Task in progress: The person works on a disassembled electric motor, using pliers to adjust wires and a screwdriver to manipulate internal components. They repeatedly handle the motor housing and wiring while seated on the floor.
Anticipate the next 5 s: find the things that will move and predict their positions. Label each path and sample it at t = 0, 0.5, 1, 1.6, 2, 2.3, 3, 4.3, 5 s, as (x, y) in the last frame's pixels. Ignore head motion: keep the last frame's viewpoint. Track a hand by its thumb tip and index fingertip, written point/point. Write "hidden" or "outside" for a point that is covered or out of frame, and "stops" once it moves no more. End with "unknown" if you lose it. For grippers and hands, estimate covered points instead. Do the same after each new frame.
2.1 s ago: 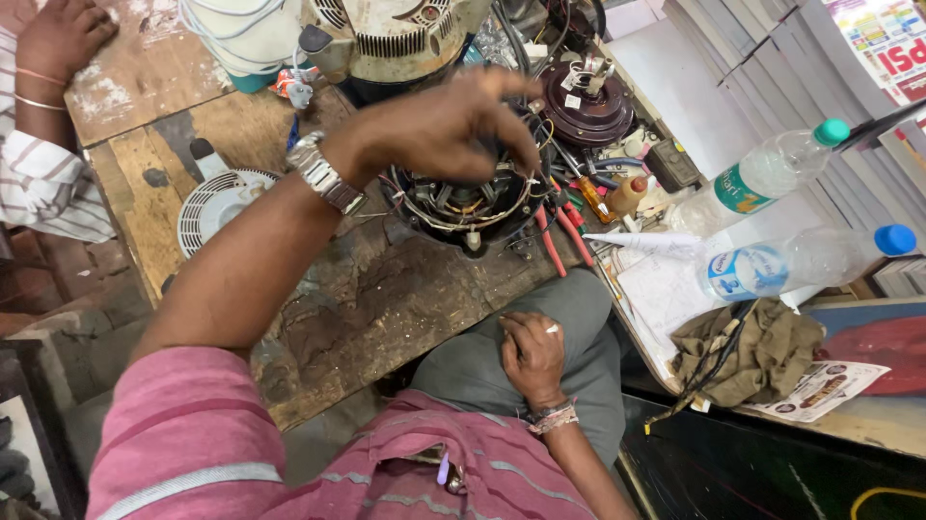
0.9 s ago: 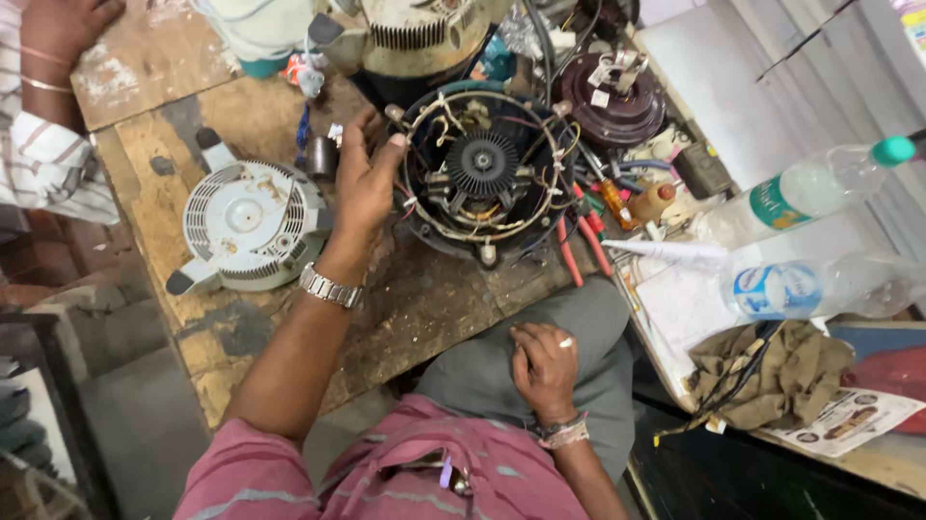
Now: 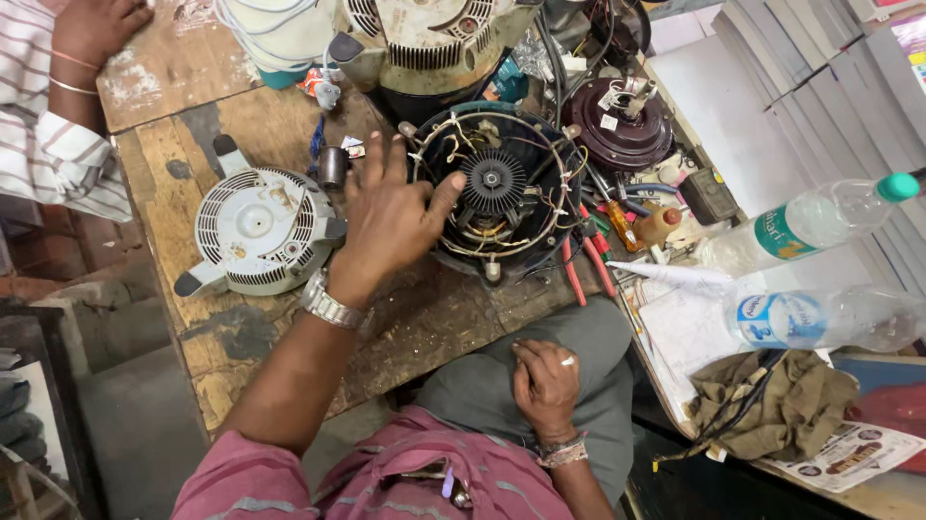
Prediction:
black test probe with short tape wrap: (742, 390) (742, 390) (742, 390) (742, 390) (742, 390) (742, 390) (742, 390) (736, 413) (808, 450)
black test probe with tan and yellow taped lead: (751, 394) (751, 394) (751, 394) (751, 394) (751, 394) (751, 394) (751, 394) (741, 418) (817, 456)
left hand: (459, 182)/(432, 205) (455, 174)/(439, 197) (463, 177)/(426, 197) (461, 167)/(437, 196) (459, 170)/(437, 199) (465, 174)/(436, 204) (394, 202)/(390, 195) (520, 441)/(488, 426) (567, 412)/(579, 388)
right hand: (521, 359)/(516, 345) (520, 358)/(516, 342) (518, 355)/(515, 340) (520, 355)/(516, 340) (521, 355)/(517, 339) (523, 354)/(518, 338) (521, 361)/(517, 345) (706, 405)/(752, 406) (766, 447)/(794, 445)

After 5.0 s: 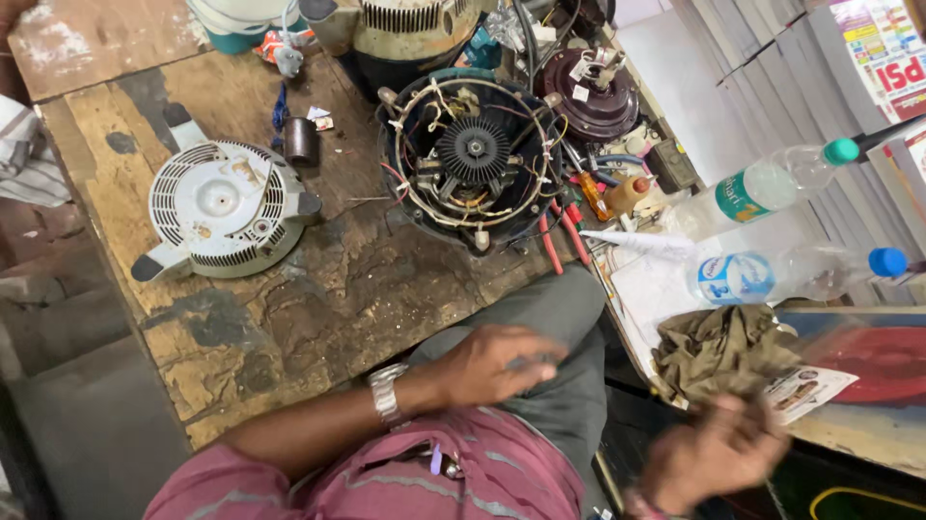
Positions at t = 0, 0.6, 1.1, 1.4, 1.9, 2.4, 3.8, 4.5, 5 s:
black test probe with short tape wrap: (760, 393) (521, 278) hidden hidden hidden (485, 270) (375, 190) (404, 217) (402, 215)
black test probe with tan and yellow taped lead: (767, 397) (533, 293) hidden hidden hidden (512, 286) (739, 321) (570, 251) (562, 247)
left hand: (546, 377)/(556, 354) (524, 331)/(540, 322) (435, 299)/(446, 277) (434, 206)/(440, 187) (442, 211)/(446, 186) (481, 304)/(479, 287) (409, 255)/(416, 216) (414, 224)/(415, 198) (404, 213)/(414, 187)
right hand: (721, 395)/(745, 391) (533, 361)/(544, 353) (695, 478)/(727, 491) outside outside unknown

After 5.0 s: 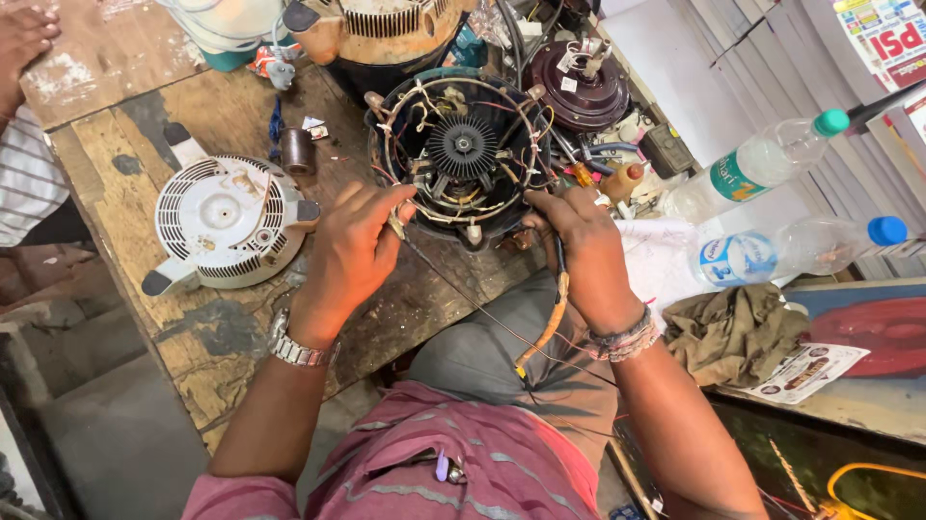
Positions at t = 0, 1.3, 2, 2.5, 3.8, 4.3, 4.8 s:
black test probe with short tape wrap: (394, 214) (401, 214) (405, 215) (404, 218) (409, 225) (415, 225) (421, 223)
black test probe with tan and yellow taped lead: (556, 235) (565, 233) (567, 230) (567, 221) (551, 218) stops
left hand: (402, 214)/(409, 188) (405, 220)/(412, 189) (407, 220)/(413, 193) (409, 222)/(414, 195) (427, 229)/(429, 210) (432, 227)/(432, 209) (434, 224)/(435, 205)
right hand: (528, 223)/(530, 194) (540, 221)/(542, 202) (543, 221)/(545, 203) (550, 221)/(555, 201) (541, 218)/(541, 194) stops

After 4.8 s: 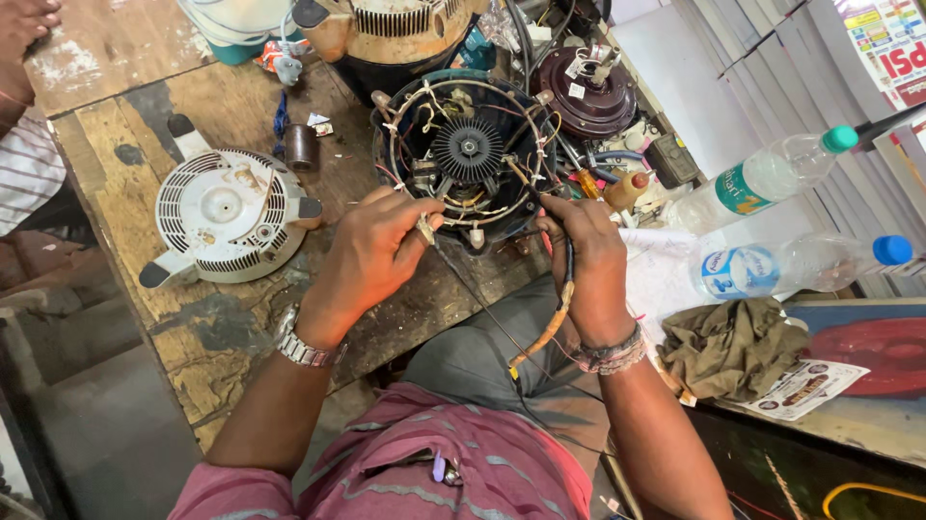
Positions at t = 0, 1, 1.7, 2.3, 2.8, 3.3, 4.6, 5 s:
black test probe with short tape wrap: (422, 224) (436, 259) (695, 320) (596, 249) (742, 366) (829, 350) (725, 371) (855, 364)
black test probe with tan and yellow taped lead: (556, 221) (569, 248) (737, 337) (611, 253) (760, 385) (836, 358) (731, 376) (865, 367)
left hand: (436, 226)/(438, 206) (439, 262)/(449, 240) (546, 331)/(563, 274) (484, 233)/(507, 206) (567, 295)/(570, 277) (792, 367)/(795, 333) (461, 354)/(458, 347) (462, 330)/(458, 327)
right hand: (543, 222)/(546, 198) (560, 249)/(562, 234) (555, 342)/(584, 317) outside unknown

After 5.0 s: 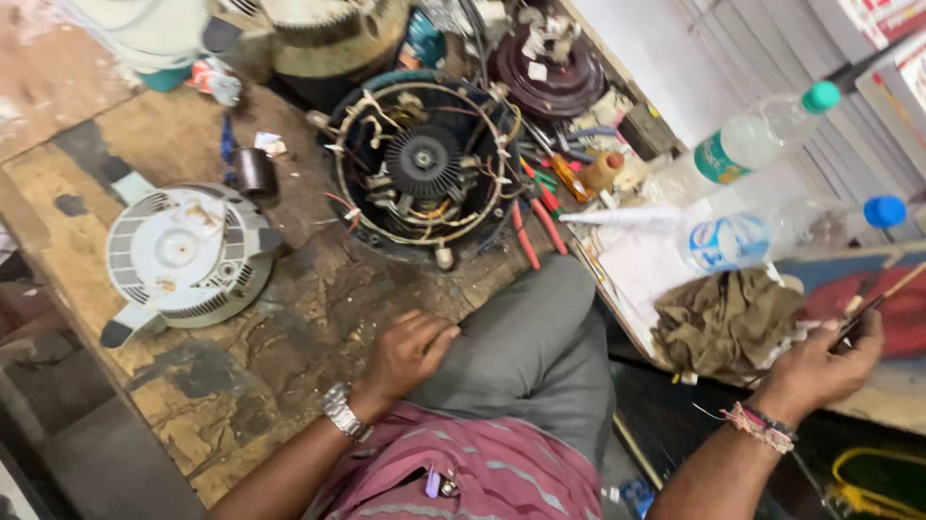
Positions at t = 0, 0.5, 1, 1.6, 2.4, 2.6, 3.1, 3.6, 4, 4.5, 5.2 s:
open dark blue motor housing: (422, 165) (422, 165) (436, 155) (432, 159) (430, 157) (429, 159) (459, 181) (447, 201) (444, 228) (461, 269) (483, 268)
black test probe with short tape wrap: (854, 315) (750, 318) stops
black test probe with tan and yellow taped lead: (864, 316) (757, 323) stops
red-handled pliers: (532, 224) (532, 224) (533, 204) (542, 202) (538, 175) (544, 181) (539, 190) stops
left hand: (455, 332)/(450, 330) (308, 214)/(314, 208) (368, 92)/(354, 84) (356, 101)/(346, 101) (353, 102)/(345, 104) (347, 102)/(338, 101) (387, 124)/(374, 112) (367, 151)/(355, 139) (359, 186)/(352, 166) (389, 269)/(375, 240) (435, 265)/(421, 235)
right hand: (825, 326)/(859, 312) (612, 281)/(629, 260) (515, 244)/(534, 218) (545, 221)/(544, 204) (548, 201)/(546, 177) (531, 209)/(531, 186) (514, 224)/(523, 195) (495, 231)/(508, 207) (508, 234)/(499, 221) (511, 244)/(481, 236) (526, 235)/(492, 224)

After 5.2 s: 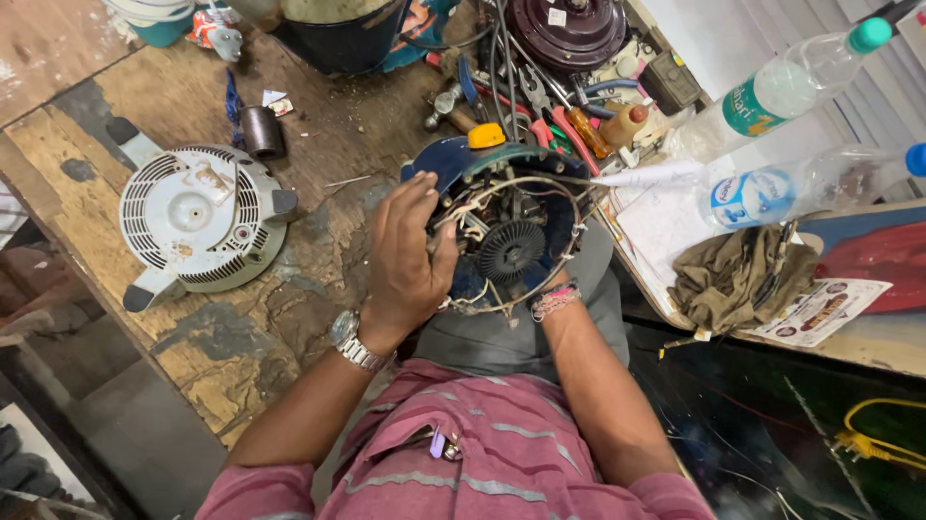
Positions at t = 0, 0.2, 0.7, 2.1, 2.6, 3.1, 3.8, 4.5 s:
open dark blue motor housing: (499, 228) (501, 225) (499, 221) (429, 117) (443, 118) stops
left hand: (451, 226)/(436, 195) (454, 220)/(439, 187) (444, 205)/(431, 172) (341, 57)/(335, 59) (369, 73)/(342, 49) (449, 155)/(456, 93) (455, 154)/(487, 101) (454, 146)/(484, 91)
right hand: (540, 196)/(504, 185) (541, 194)/(503, 184) (538, 190)/(496, 179) (491, 199)/(481, 177) (507, 201)/(495, 175) (511, 200)/(501, 181) (510, 201)/(499, 179) (505, 197)/(495, 176)

